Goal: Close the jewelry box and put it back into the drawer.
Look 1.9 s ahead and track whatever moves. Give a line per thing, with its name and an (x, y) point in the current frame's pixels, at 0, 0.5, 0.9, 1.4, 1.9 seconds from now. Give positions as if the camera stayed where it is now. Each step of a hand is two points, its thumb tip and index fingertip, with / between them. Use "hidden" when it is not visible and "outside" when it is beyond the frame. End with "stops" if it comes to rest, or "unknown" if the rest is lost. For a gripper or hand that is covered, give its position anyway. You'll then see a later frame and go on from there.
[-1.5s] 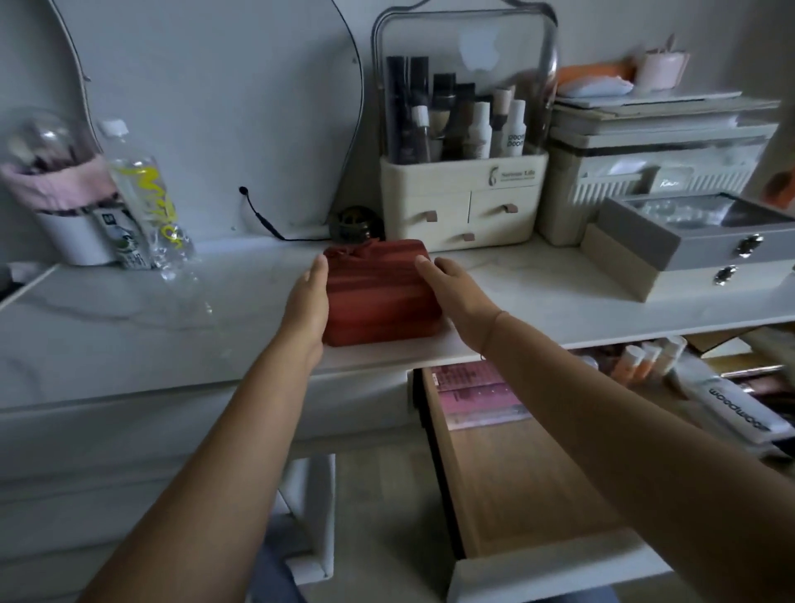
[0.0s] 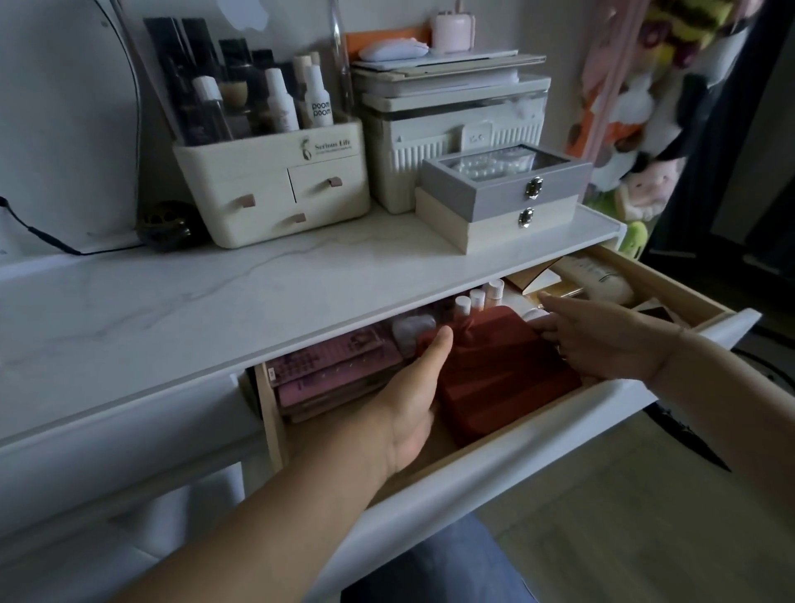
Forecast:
white-fronted wooden drawer: (534, 435) (532, 430) (504, 400) (428, 345) (419, 342)
left hand: (456, 333)/(486, 343) (497, 440)/(441, 340) (426, 423)/(372, 315) (285, 383)/(288, 321) (283, 376)/(296, 324)
right hand: (535, 292)/(515, 333) (507, 417)/(494, 299) (469, 413)/(470, 295) (409, 321)/(427, 275) (408, 314)/(427, 282)

